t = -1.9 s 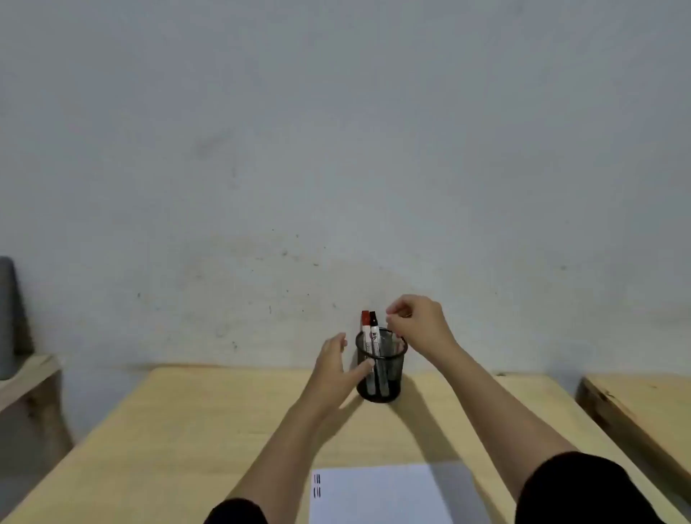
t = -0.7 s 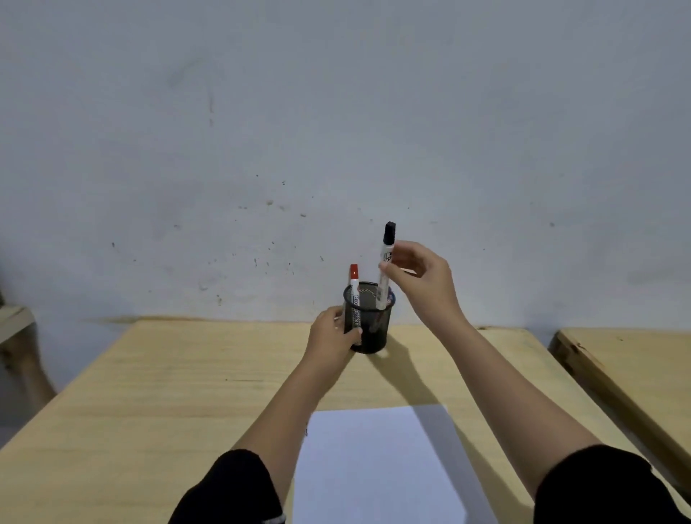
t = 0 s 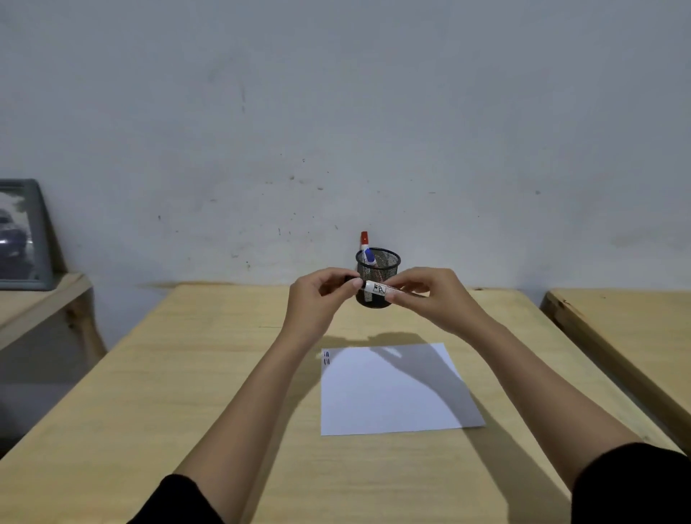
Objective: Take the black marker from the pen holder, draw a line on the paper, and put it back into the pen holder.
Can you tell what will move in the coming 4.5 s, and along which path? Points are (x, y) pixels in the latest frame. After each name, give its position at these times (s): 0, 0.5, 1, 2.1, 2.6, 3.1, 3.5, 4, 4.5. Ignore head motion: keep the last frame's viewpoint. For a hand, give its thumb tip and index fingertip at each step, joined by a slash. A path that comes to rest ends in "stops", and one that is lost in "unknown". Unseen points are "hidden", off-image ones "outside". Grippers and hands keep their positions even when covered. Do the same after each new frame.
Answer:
black marker: (389, 292) (393, 302) (372, 308) (364, 334) (360, 335) (359, 335) (359, 336) (404, 318) (403, 308)
black marker cap: (360, 284) (350, 297) (327, 308) (310, 341) (310, 341) (310, 341) (310, 341) (310, 341) (342, 304)
left hand: (361, 282)/(363, 277) (345, 292)/(351, 292) (326, 298)/(329, 309) (325, 391)/(316, 368) (326, 397)/(321, 373) (326, 398)/(321, 375) (327, 397)/(322, 373) (313, 336)/(308, 316) (338, 303)/(340, 299)
right hand: (385, 296)/(380, 290) (382, 297)/(381, 291) (356, 305)/(356, 299) (332, 341)/(341, 340) (332, 347)/(338, 349) (330, 347)/(336, 354) (333, 348)/(338, 352) (380, 313)/(380, 307) (378, 304)/(376, 299)

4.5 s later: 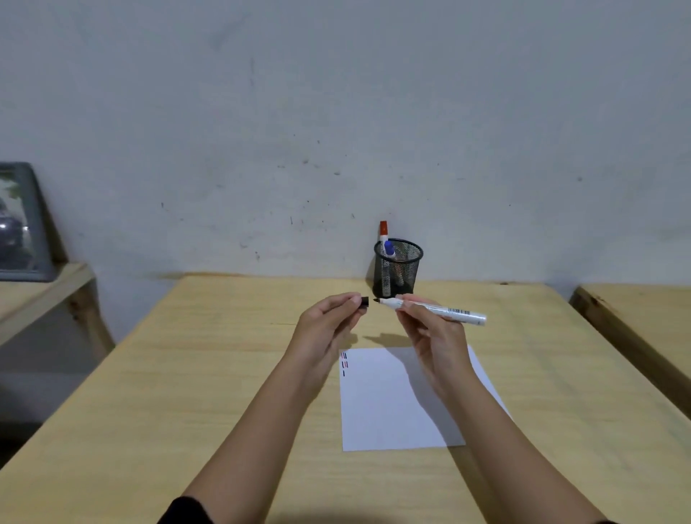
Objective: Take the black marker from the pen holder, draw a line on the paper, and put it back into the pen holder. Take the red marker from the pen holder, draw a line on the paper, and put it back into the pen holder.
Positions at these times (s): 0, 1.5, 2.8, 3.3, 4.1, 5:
black marker: (432, 310) (388, 296) (411, 230) (411, 241) (408, 263) (408, 263)
red marker: (384, 257) (384, 257) (384, 257) (384, 257) (384, 246) (411, 238)
black marker cap: (363, 303) (354, 269) (408, 218) (415, 231) (425, 235) (425, 235)
red marker cap: (383, 228) (383, 228) (383, 228) (383, 228) (384, 228) (405, 208)
left hand: (359, 302)/(361, 298) (355, 268)/(354, 258) (415, 275)/(392, 255) (414, 275)/(391, 255) (411, 275)/(391, 257) (387, 195)/(392, 197)
right hand: (403, 305)/(402, 299) (404, 319)/(405, 306) (404, 245)/(414, 246) (404, 241)/(413, 236) (384, 243)/(385, 241) (408, 221)/(406, 214)

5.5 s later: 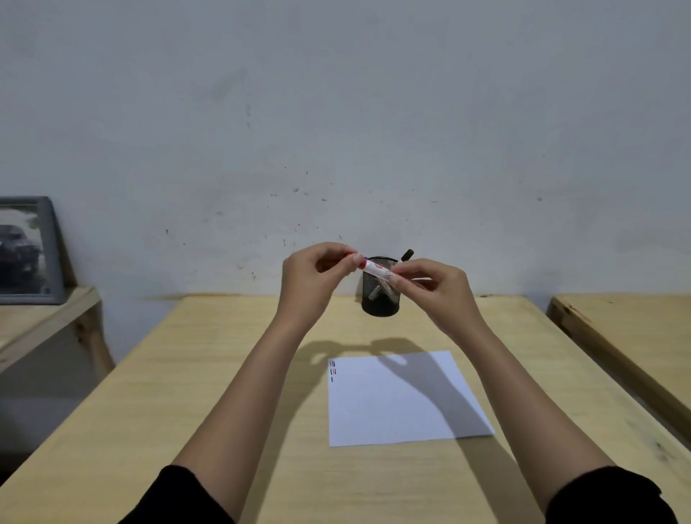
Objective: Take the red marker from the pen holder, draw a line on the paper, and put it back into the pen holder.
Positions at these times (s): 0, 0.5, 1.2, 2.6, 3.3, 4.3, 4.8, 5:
red marker: (389, 276) (401, 294) (396, 298) (379, 338) (372, 335) (369, 336) (408, 321) (417, 319)
red marker cap: (361, 263) (356, 299) (328, 307) (313, 343) (313, 343) (313, 343) (313, 343) (322, 338)
left hand: (362, 257)/(363, 257) (351, 298)/(352, 291) (323, 302)/(329, 306) (333, 401)/(331, 385) (334, 400)/(332, 382) (334, 400)/(331, 382) (314, 343)/(310, 325) (323, 342)/(322, 333)
right hand: (391, 278)/(389, 273) (396, 292)/(402, 285) (385, 295)/(386, 286) (341, 350)/(350, 344) (342, 352)/(348, 351) (343, 354)/(347, 353) (382, 316)/(380, 314) (390, 313)/(388, 309)

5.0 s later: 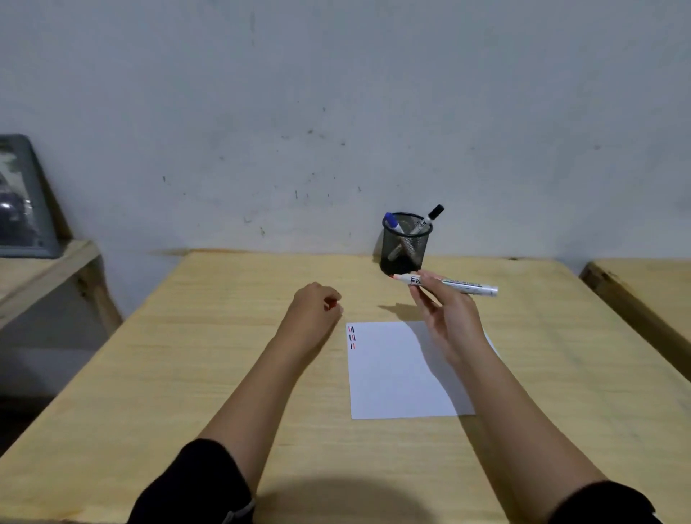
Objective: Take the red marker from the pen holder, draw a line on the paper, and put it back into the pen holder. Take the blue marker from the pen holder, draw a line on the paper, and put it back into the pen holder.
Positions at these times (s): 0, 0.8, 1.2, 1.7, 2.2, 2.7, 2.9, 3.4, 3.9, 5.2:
red marker: (446, 284) (446, 274) (447, 277) (404, 280) (461, 190) (422, 211) (417, 219) (417, 218) (410, 239) (410, 239)
blue marker: (403, 238) (403, 238) (403, 238) (403, 238) (403, 238) (403, 238) (403, 238) (403, 238) (400, 235) (424, 236)
red marker cap: (341, 302) (392, 277) (394, 279) (375, 245) (487, 170) (428, 194) (423, 204) (426, 202) (419, 214) (419, 214)
left hand: (341, 306)/(340, 296) (388, 278)/(389, 270) (390, 278)/(393, 273) (378, 233)/(378, 226) (400, 258)/(380, 242) (420, 253)/(399, 230) (419, 253)/(398, 230) (421, 253)/(400, 232) (418, 255)/(398, 229) (380, 203)/(385, 206)
right hand: (419, 277)/(416, 272) (417, 269)/(412, 267) (419, 269)/(411, 266) (406, 299)/(406, 279) (448, 196)/(456, 187) (416, 201)/(420, 209) (412, 211)/(416, 210) (416, 211)/(426, 207) (398, 230)/(390, 226) (422, 237)/(415, 231)

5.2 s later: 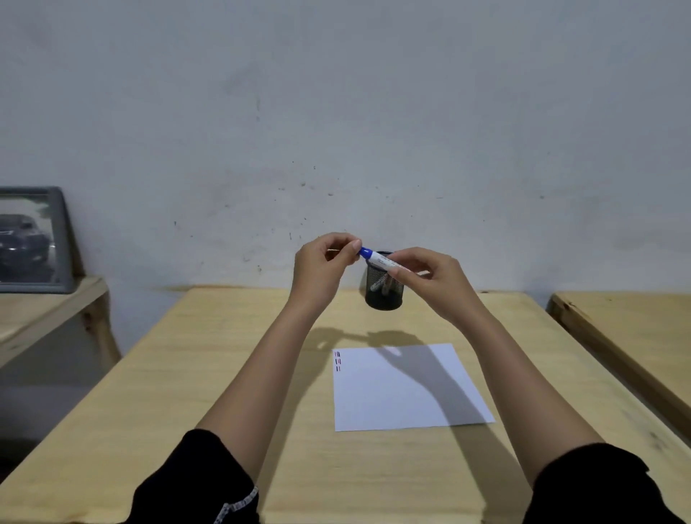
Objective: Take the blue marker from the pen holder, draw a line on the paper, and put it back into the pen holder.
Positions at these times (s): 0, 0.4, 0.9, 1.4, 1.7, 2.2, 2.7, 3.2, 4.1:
blue marker: (393, 268) (404, 277) (397, 288) (396, 303) (390, 314) (377, 329) stops
blue marker cap: (365, 252) (358, 281) (355, 293) (303, 338) (307, 344) (306, 350) stops
left hand: (357, 242)/(361, 244) (349, 276)/(353, 274) (347, 292)/(353, 292) (300, 338)/(304, 340) (317, 353)/(310, 346) (343, 396)/(337, 379) (342, 396)/(337, 378) (342, 396)/(327, 367) (343, 396)/(327, 364)
right hand: (392, 269)/(386, 264) (410, 279)/(418, 272) (395, 284)/(395, 281) (379, 306)/(389, 295) (372, 308)/(373, 311) (350, 344)/(355, 344) stops

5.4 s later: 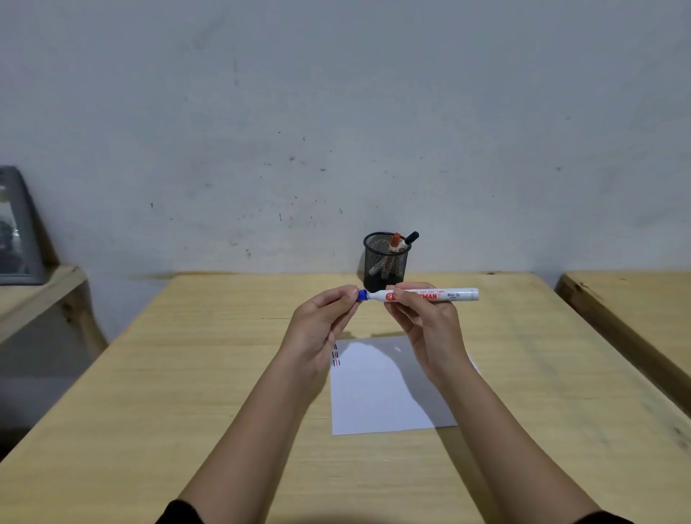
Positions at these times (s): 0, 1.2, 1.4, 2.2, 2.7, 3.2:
blue marker: (420, 295) (365, 297) (371, 287) (414, 220) (401, 239) (401, 237)
blue marker cap: (362, 295) (346, 260) (372, 244) (428, 201) (407, 224) (406, 220)
left hand: (355, 294)/(356, 289) (351, 253)/(348, 244) (373, 238)/(373, 229) (402, 267)/(379, 248) (399, 269)/(379, 248) (394, 268)/(376, 251)
right hand: (392, 293)/(395, 290) (372, 329)/(368, 305) (362, 309)/(365, 298) (408, 219)/(409, 216) (400, 233)/(403, 231) (407, 225)/(404, 220)

